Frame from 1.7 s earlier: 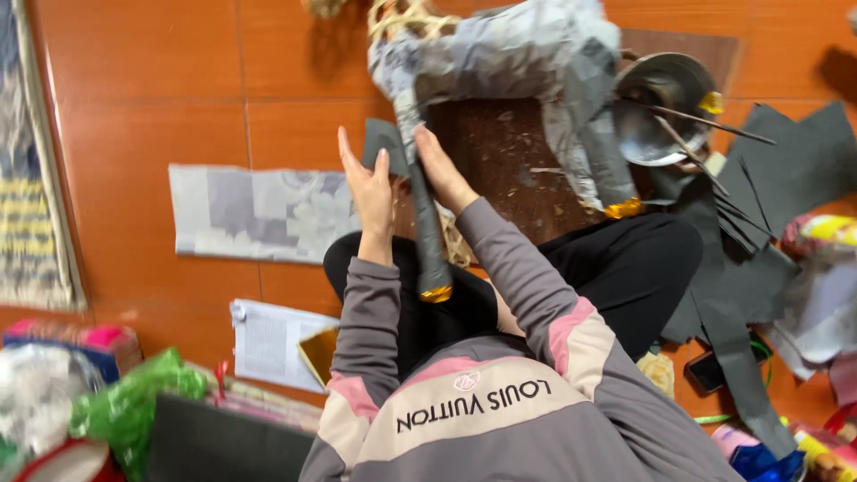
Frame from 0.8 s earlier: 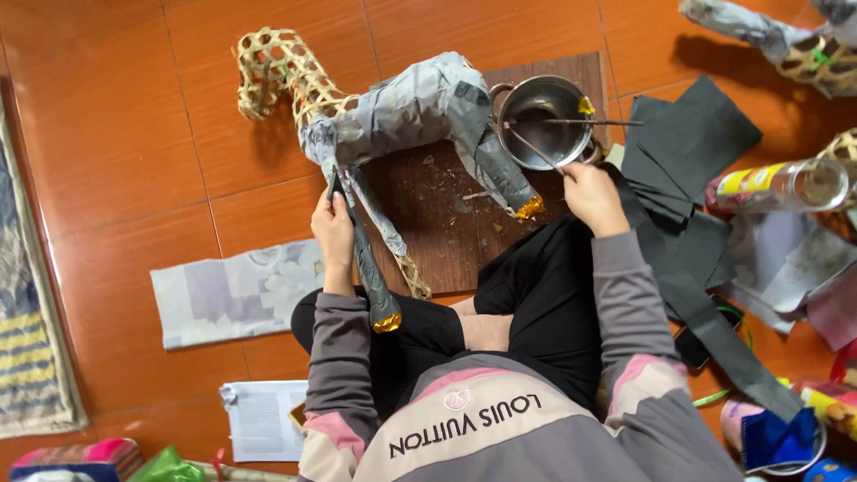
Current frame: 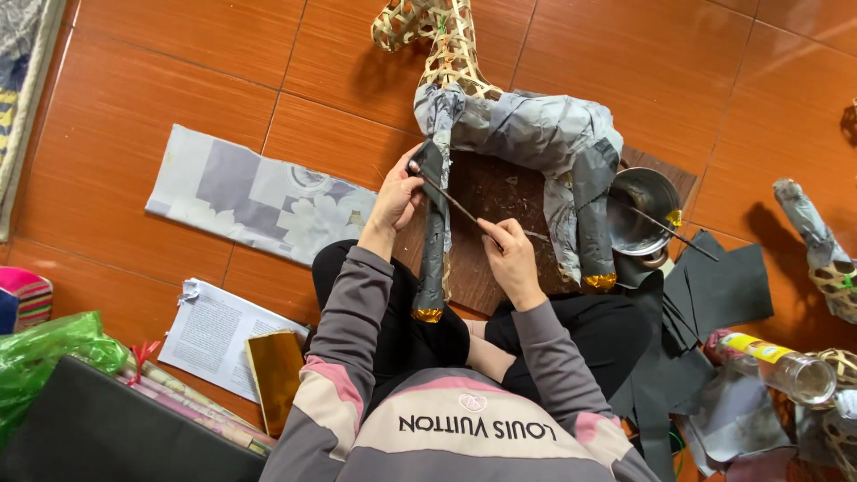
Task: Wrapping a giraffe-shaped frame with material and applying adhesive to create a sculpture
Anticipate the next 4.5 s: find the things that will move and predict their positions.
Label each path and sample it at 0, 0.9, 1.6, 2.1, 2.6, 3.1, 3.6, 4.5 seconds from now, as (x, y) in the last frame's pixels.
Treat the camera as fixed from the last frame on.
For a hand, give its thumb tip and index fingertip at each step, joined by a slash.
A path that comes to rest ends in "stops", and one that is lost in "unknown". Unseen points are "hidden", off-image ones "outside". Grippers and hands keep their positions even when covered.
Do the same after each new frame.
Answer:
paper-covered bamboo giraffe frame: (502, 126) (499, 129) (501, 127) (501, 126) (501, 127) (501, 125) (500, 125) outside
wooden glue stick: (453, 201) (633, 195) (627, 258) stops
dark gray paper strip: (434, 208) (432, 210) (437, 218) (449, 184) (439, 212) (441, 228) (435, 243) (472, 167)
left hand: (427, 182)/(422, 143) (432, 183)/(425, 145) (425, 157)/(440, 147) (455, 194)/(431, 168) (471, 221)/(421, 176) (463, 278)/(447, 243) (437, 276)/(437, 245) (417, 228)/(427, 209)
right hand: (487, 237)/(480, 223) (636, 246)/(635, 227) (457, 187)/(457, 193) (480, 195)/(491, 187) (429, 160)/(430, 164) (436, 146)/(429, 156) (441, 147)/(436, 152) (565, 250)/(515, 267)

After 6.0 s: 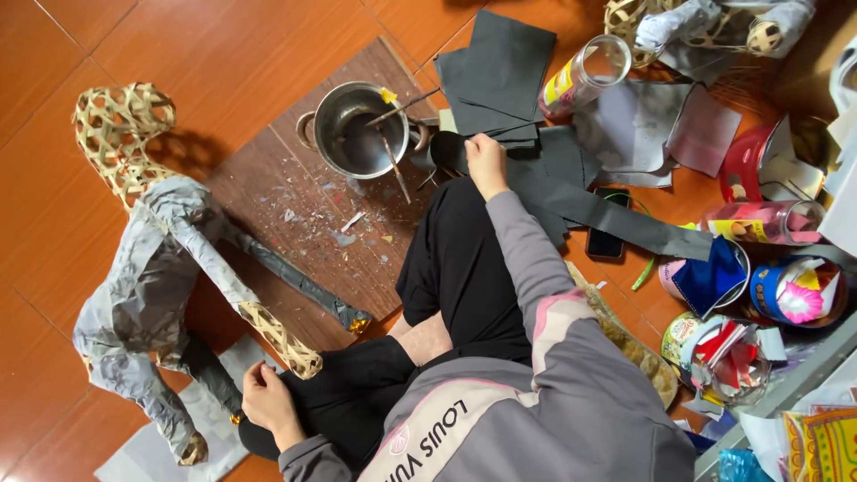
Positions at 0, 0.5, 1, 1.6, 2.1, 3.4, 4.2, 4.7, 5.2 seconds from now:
paper-covered bamboo giraffe frame: (150, 261) (150, 261) (150, 261) (150, 261) (150, 261) (156, 256) (171, 287) (180, 284) (186, 276)
gold foil square with cream back: hidden hidden hidden (370, 270) (376, 283) (352, 342) (302, 377) (306, 367) (326, 356)
left hand: (261, 368)/(262, 363) (269, 371)/(265, 364) (270, 369)/(269, 362) (274, 369)/(273, 361) (323, 368)/(321, 361) (316, 354)/(314, 336) (284, 373)/(312, 341) (311, 358)/(319, 342) (293, 326)/(286, 310)
right hand: (468, 142)/(470, 152) (432, 127)/(450, 117) (446, 126)/(452, 129) (372, 296)/(380, 296) (365, 306)/(369, 304) (348, 310)/(347, 302) (310, 395)/(313, 391) (302, 360)/(308, 354) (299, 345)/(291, 340)

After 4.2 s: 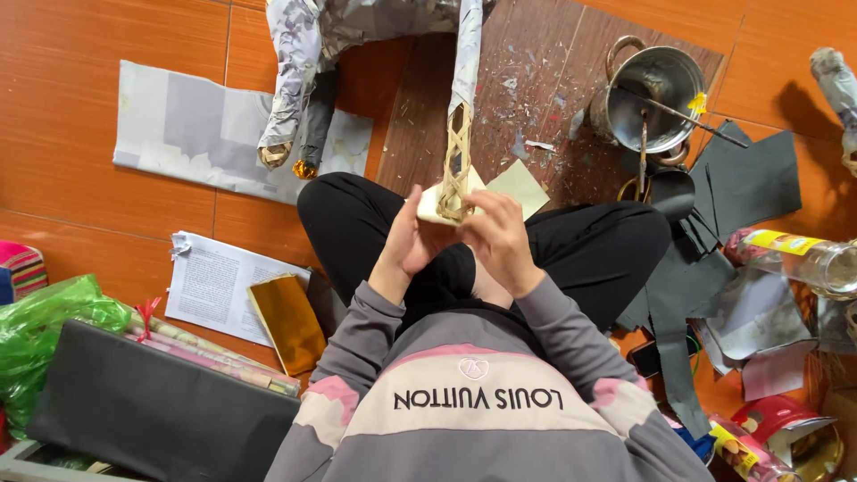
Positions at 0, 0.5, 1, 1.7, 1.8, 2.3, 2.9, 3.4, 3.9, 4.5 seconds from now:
paper-covered bamboo giraffe frame: (388, 13) (389, 19) (387, 19) (397, 7) (399, 6) (404, 2) outside outside outside outside
dark gray paper strip: (672, 321) (672, 321) (672, 321) (672, 321) (672, 321) (672, 321) (672, 321) (672, 321) outside (775, 104)
gold foil square with cream back: (442, 204) (450, 199) (463, 209) (476, 201) (471, 204) (473, 204) (473, 210) (477, 211) (472, 215) (454, 221)
left hand: (421, 183)/(455, 187) (460, 198)/(462, 194) (470, 162)/(457, 142) (480, 178)/(457, 147) (478, 178)/(457, 149) (474, 175)/(454, 145) (470, 191)/(453, 147) (474, 205)/(466, 157) (471, 184)/(470, 151) (461, 199)/(459, 163)
right hand: (455, 225)/(461, 225) (465, 194)/(475, 196) (471, 181)/(474, 171) (469, 204)/(483, 197) (469, 196)/(481, 190) (471, 196)/(492, 167) (474, 191)/(482, 162) (615, 192)/(624, 182) (784, 215)/(836, 207) (717, 78)/(736, 48)

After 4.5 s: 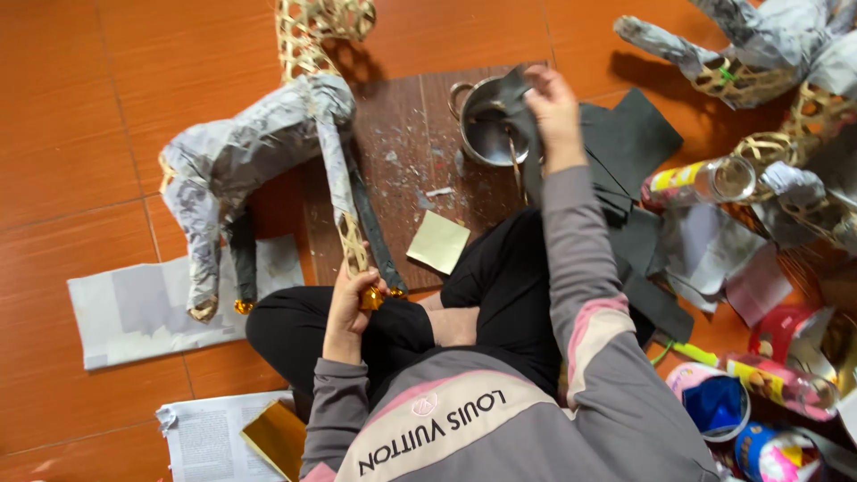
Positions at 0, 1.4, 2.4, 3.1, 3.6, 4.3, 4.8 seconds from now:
paper-covered bamboo giraffe frame: (265, 137) (258, 176) (258, 176) (258, 176) (269, 170) (264, 167) (266, 158)
dark gray paper strip: (522, 120) (516, 271) (461, 225) (473, 234) (473, 232) (512, 260) (491, 259)
gold foil square with cream back: (371, 299) (371, 301) (371, 301) (371, 301) (393, 293) (385, 302) (378, 309)
left hand: (378, 274)/(368, 244) (310, 276)/(344, 259) (350, 284)/(348, 291) (355, 280)/(348, 269) (396, 269)/(374, 252) (390, 282)/(357, 253) (351, 288)/(291, 275)
right hand: (527, 95)/(525, 71) (369, 285)/(342, 274) (404, 271)/(406, 269) (405, 272)/(408, 271) (403, 266)/(408, 268) (356, 260)/(361, 267) (363, 252)/(353, 251)

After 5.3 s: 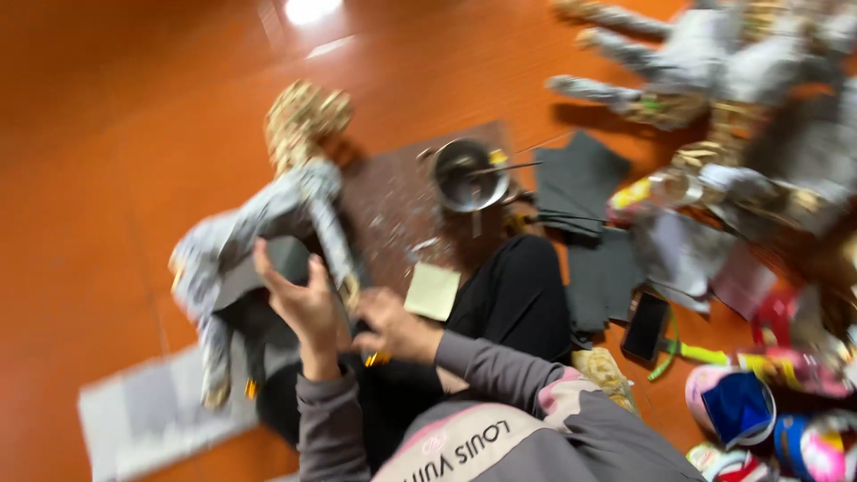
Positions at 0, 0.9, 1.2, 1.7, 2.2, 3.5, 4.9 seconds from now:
dark gray paper strip: (268, 274) (387, 261) (423, 265) (437, 260) (415, 295) (379, 280) (357, 252)
gold foil square with cream back: (376, 359) (379, 354) (383, 355) (394, 359) stops
left hand: (311, 257)/(254, 240) (372, 318)/(367, 314) (379, 316)/(363, 310) (368, 316)/(370, 306) (379, 328)/(333, 315) (372, 304)/(341, 297) (353, 274)/(334, 271)
right hand: (349, 348)/(352, 316) (408, 262)/(408, 264) (491, 238)/(483, 245) (357, 318)/(366, 303) (352, 313)/(352, 314) (378, 298)/(380, 312) (365, 265)/(374, 277)

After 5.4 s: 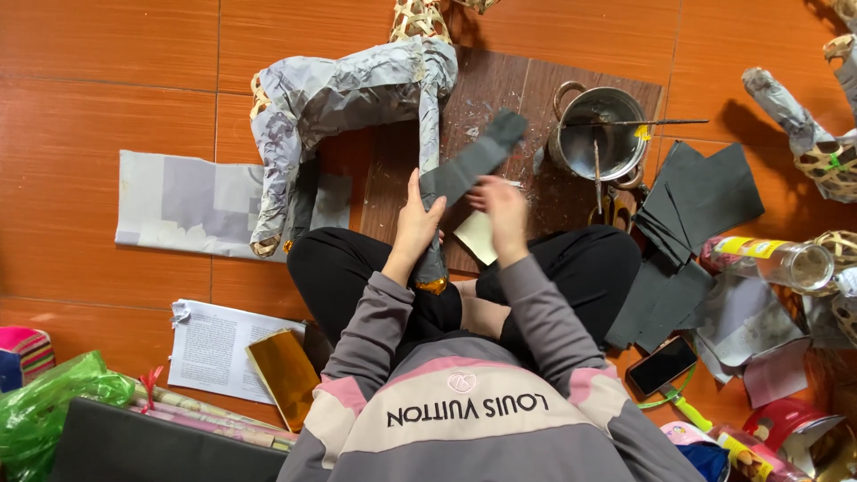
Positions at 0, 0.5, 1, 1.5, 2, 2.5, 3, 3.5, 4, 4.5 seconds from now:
dark gray paper strip: (458, 174) (428, 202) (451, 80) (447, 154) (434, 234) (433, 225) (430, 209) (430, 211) (429, 204) (429, 203)
left hand: (444, 199)/(419, 171) (451, 203)/(398, 162) (466, 120)/(449, 66) (448, 169)/(423, 148) (460, 177)/(425, 143) (462, 115)/(450, 58) (444, 142)/(418, 120) (453, 157)/(420, 117) (411, 119)/(404, 124) (420, 141)/(407, 133)
right hand: (483, 188)/(482, 178) (419, 164)/(414, 169) (420, 175)/(448, 150) (449, 155)/(454, 173) (420, 133)/(418, 145) (431, 150)/(437, 132) (460, 148)/(464, 154) (418, 124)/(428, 135) (420, 119)/(427, 125) (592, 197)/(608, 170)

